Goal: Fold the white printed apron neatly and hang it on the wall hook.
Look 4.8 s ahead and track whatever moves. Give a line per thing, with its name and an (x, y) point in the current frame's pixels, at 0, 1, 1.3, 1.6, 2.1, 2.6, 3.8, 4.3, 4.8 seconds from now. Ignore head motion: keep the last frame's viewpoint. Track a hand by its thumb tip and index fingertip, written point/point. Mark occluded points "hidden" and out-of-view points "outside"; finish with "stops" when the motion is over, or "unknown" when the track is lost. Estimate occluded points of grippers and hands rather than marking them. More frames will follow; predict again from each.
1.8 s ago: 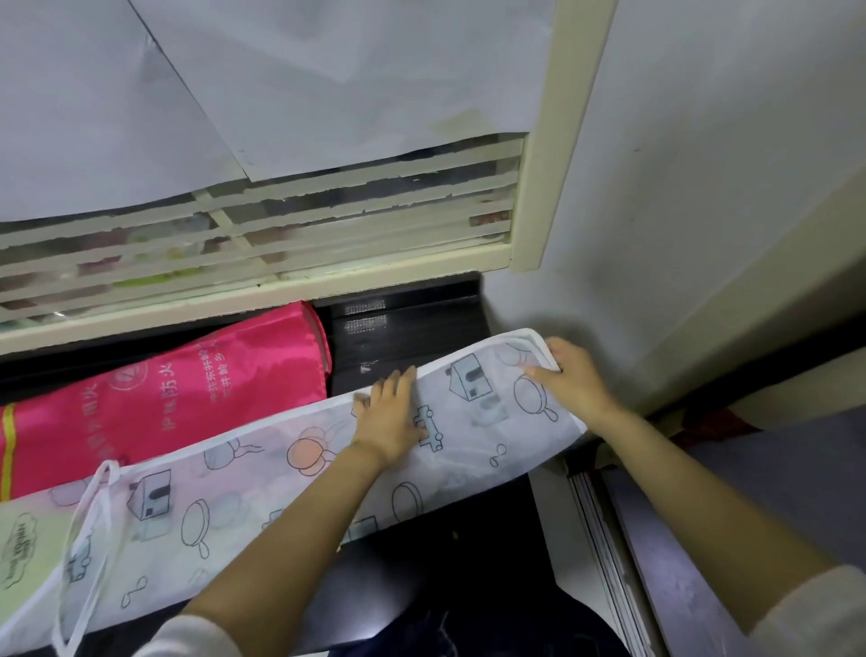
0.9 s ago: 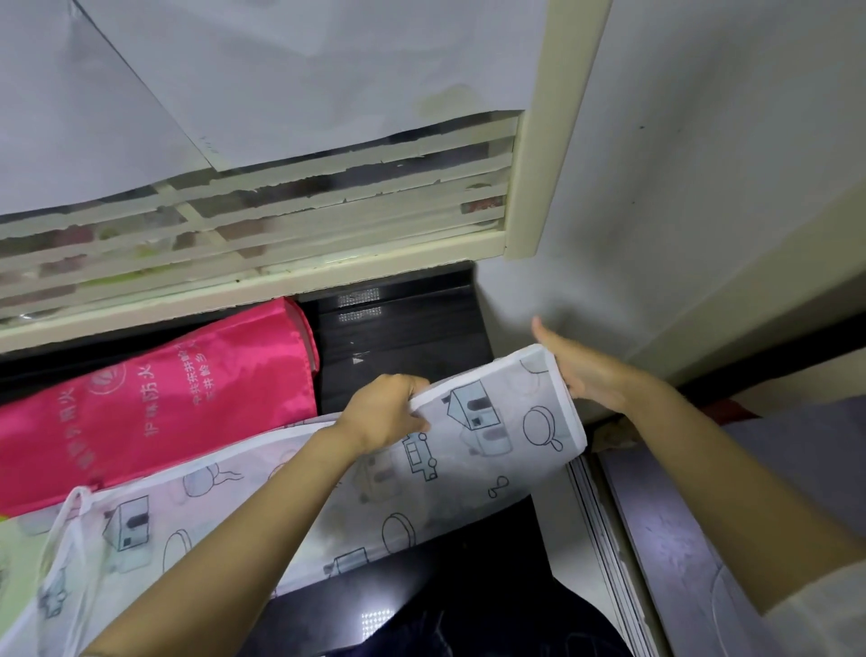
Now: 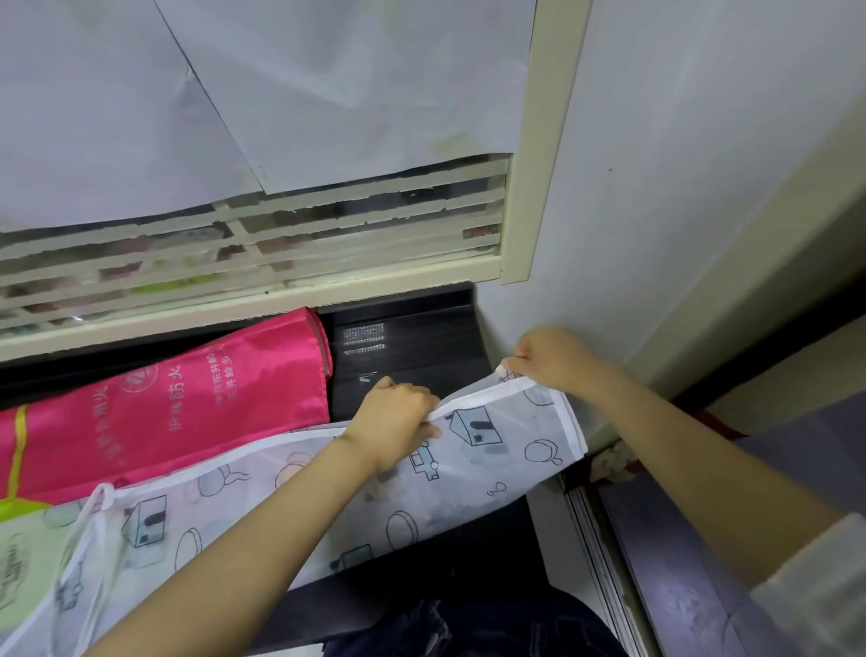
white printed apron: (250, 499) (269, 505) (266, 503) (260, 497) (274, 497) (277, 509) (235, 534) (219, 536) (203, 540)
left hand: (443, 420)/(429, 412) (409, 419)/(420, 388) (411, 414)/(405, 384) (402, 396)/(395, 390) (430, 444)/(431, 423) (438, 439)/(429, 414) (101, 553)/(100, 506) (97, 512)/(83, 520) (6, 407)/(10, 398)
right hand: (506, 359)/(538, 368) (506, 353)/(518, 351) (505, 359)/(519, 365) (503, 359)/(518, 367) (504, 352)/(518, 358) (470, 475)/(483, 436) (245, 510)/(204, 479) (191, 522)/(191, 474) (186, 529)/(189, 474)

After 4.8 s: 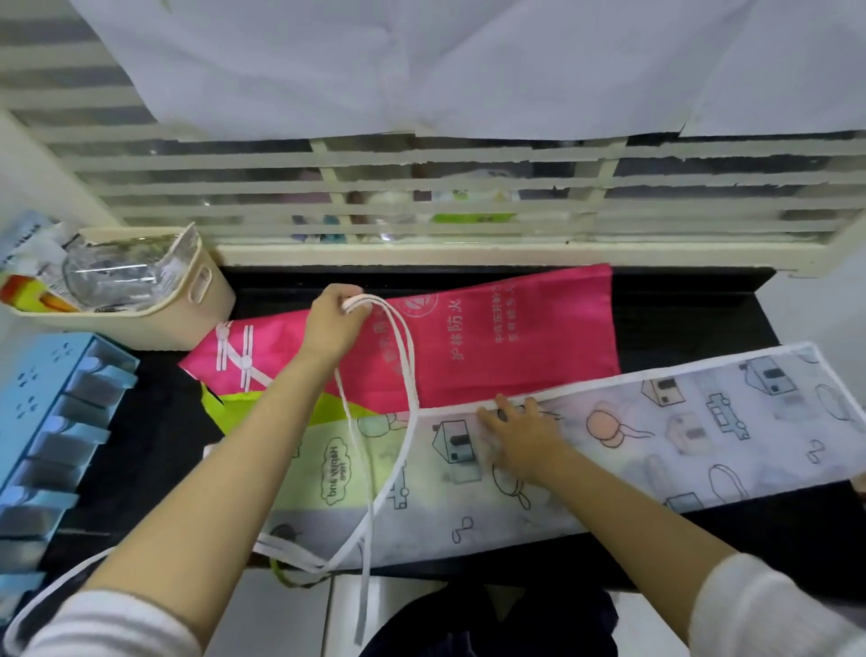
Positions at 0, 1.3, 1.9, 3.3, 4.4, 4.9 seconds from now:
white printed apron: (534, 467) (523, 475) (519, 463) (531, 459) (610, 454) (684, 468)
left hand: (369, 303)/(363, 297) (383, 377)/(374, 339) (405, 455)/(393, 453) (630, 487)/(654, 430) (806, 473)/(768, 434) (789, 315)/(795, 351)
right hand: (490, 454)/(480, 403) (494, 451)/(479, 402) (445, 475)/(433, 431) (712, 448)/(694, 410) outside (763, 392)/(768, 395)

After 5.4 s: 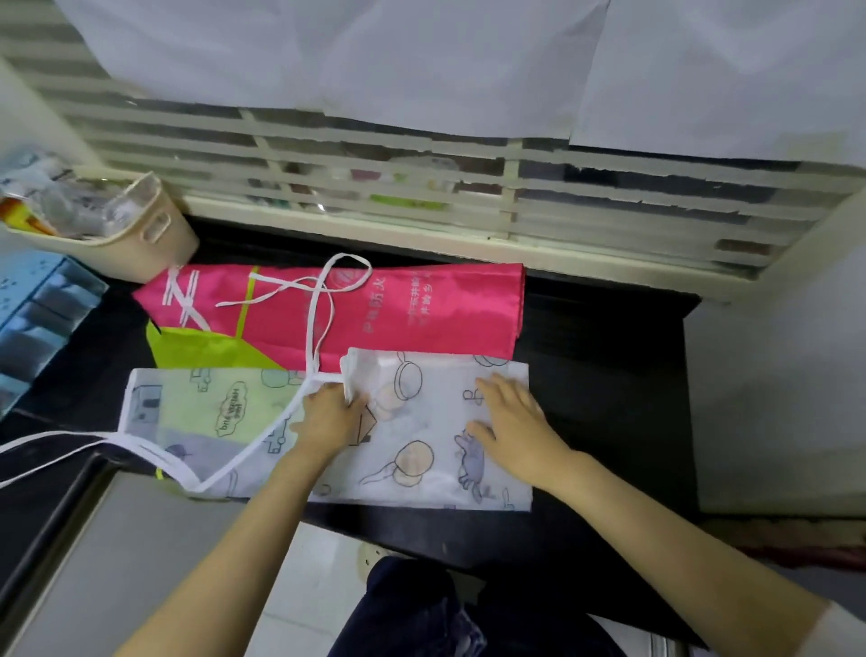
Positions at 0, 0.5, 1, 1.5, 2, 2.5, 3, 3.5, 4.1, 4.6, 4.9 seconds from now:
white printed apron: (368, 433) (314, 432) (339, 428) (472, 427) (449, 430) (428, 439) (413, 443) (404, 445) stops
left hand: (362, 394)/(355, 415) (291, 397)/(290, 418) (314, 396)/(312, 418) (463, 401)/(456, 421) (380, 406)/(375, 416) (314, 429)/(304, 433) (279, 437)/(270, 442) (255, 439)/(238, 428) (338, 441)/(337, 418) (350, 441)/(345, 406) (386, 457)/(392, 416)
right hand: (469, 417)/(479, 370) (426, 400)/(438, 358) (479, 404)/(505, 377) (637, 392)/(655, 348) (492, 406)/(476, 361) (399, 430)/(396, 391) (368, 433)/(369, 389) (357, 440)/(360, 400) (356, 443)/(353, 403) (453, 433)/(463, 388) (481, 388)/(479, 364)

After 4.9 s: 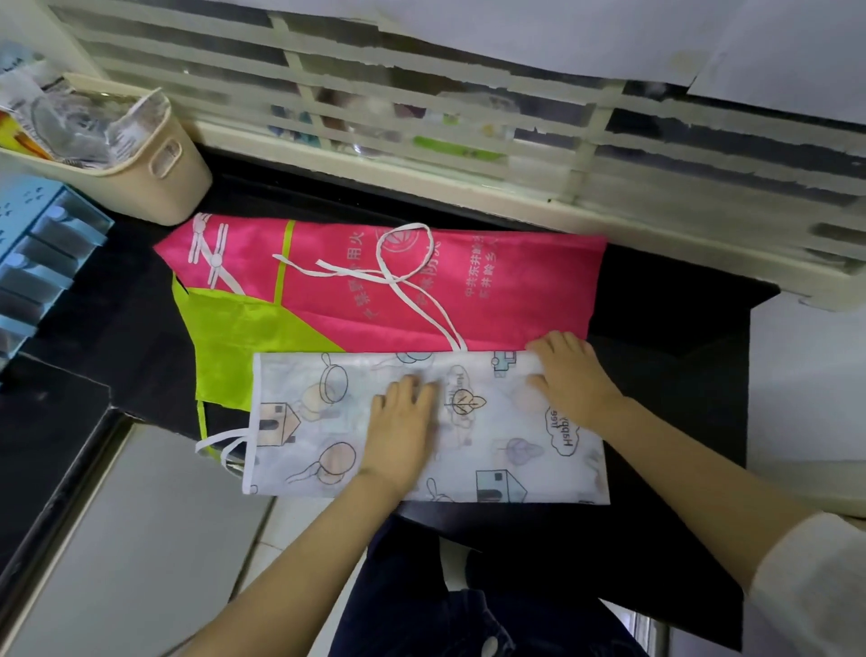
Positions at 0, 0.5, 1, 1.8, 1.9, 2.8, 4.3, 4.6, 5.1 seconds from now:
white printed apron: (433, 425) (418, 426) (424, 411) (437, 414) (437, 410) (447, 429) (450, 432) (463, 434) (458, 429)
left hand: (419, 435)/(428, 393) (478, 412)/(466, 377) (484, 405)/(477, 364) (486, 478)/(534, 420) (494, 481)/(535, 425) (545, 491)/(548, 451) (471, 390)/(485, 353) (448, 435)/(465, 405) (418, 544)/(425, 517)
right hand: (526, 371)/(524, 343) (539, 395)/(524, 367) (550, 491)/(566, 412) (598, 480)/(585, 426) (600, 513)/(593, 447) (567, 431)/(579, 377) (498, 404)/(477, 381) (524, 421)/(497, 379) (518, 423)/(506, 372)

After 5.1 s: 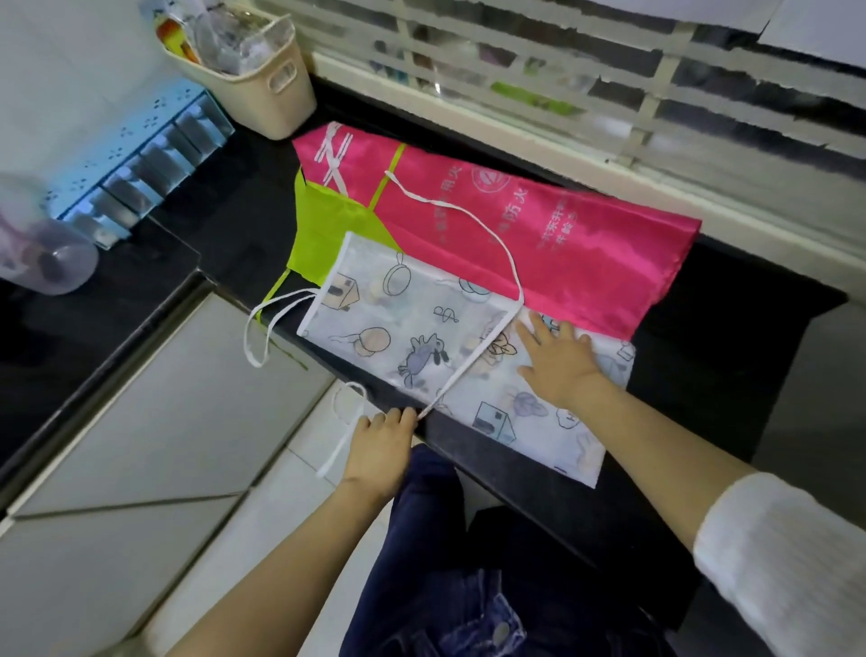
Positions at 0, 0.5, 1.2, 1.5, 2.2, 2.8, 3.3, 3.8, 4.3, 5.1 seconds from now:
white printed apron: (460, 352) (470, 371) (469, 374) (482, 373) (479, 376) (450, 312) (459, 294) (459, 301) (467, 306) (469, 316)
left hand: (397, 434)/(410, 417) (447, 426)/(466, 389) (444, 508)/(455, 438) (439, 487)/(451, 431) (432, 425)/(440, 417) (411, 382)/(406, 407) (399, 332)/(393, 347) (400, 331)/(394, 346) (444, 307)/(455, 254) (444, 293)/(437, 265)
right hand: (518, 364)/(521, 317) (520, 388)/(540, 334) (558, 399)/(560, 350) (577, 400)/(564, 348) (566, 393)/(537, 356) (512, 333)/(538, 348) (516, 304)/(527, 324) (524, 307)/(524, 326) (523, 308)/(520, 326) (467, 282)/(481, 239)

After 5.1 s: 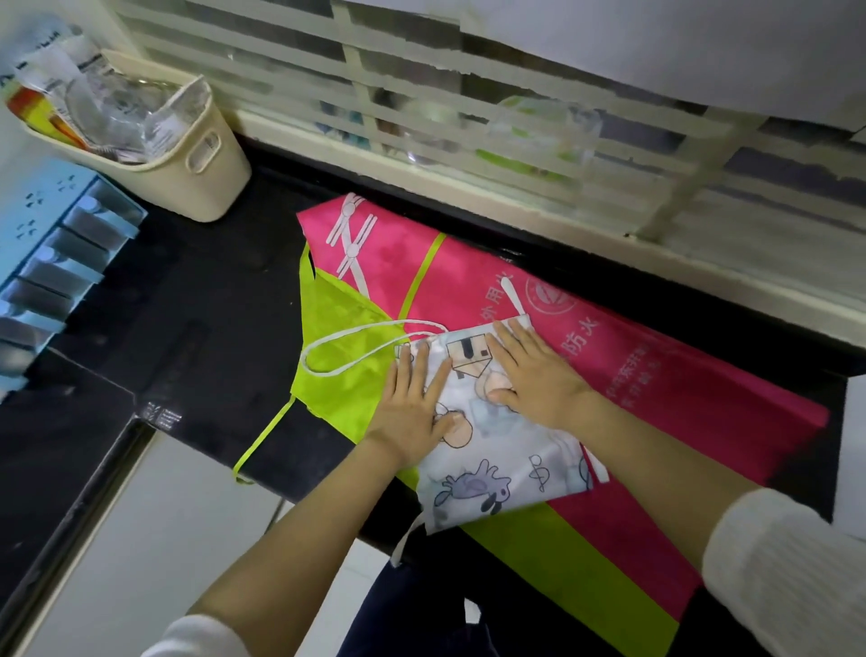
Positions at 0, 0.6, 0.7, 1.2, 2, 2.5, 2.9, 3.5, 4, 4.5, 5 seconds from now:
white printed apron: (494, 427) (492, 428) (493, 427) (489, 431) (490, 415) (475, 407) (484, 418) (529, 491) (540, 481) (528, 441) (521, 446)
left hand: (460, 405)/(440, 361) (420, 330)/(401, 326) (424, 344)/(402, 338) (383, 294)/(388, 275) (475, 390)/(465, 344) (504, 517)/(487, 467) (478, 492)/(480, 441) (505, 584)/(524, 516) (481, 521)/(481, 541) (484, 464)/(463, 438) (450, 452)/(447, 453)
right hand: (484, 386)/(489, 328) (491, 391)/(483, 322) (491, 391)/(483, 322) (492, 389)/(484, 321) (503, 459)/(515, 413) (531, 510)/(542, 447) (546, 471)/(523, 429) (615, 549)/(573, 518) (611, 512)/(607, 494) (595, 464)/(602, 447) (584, 439)/(595, 446)

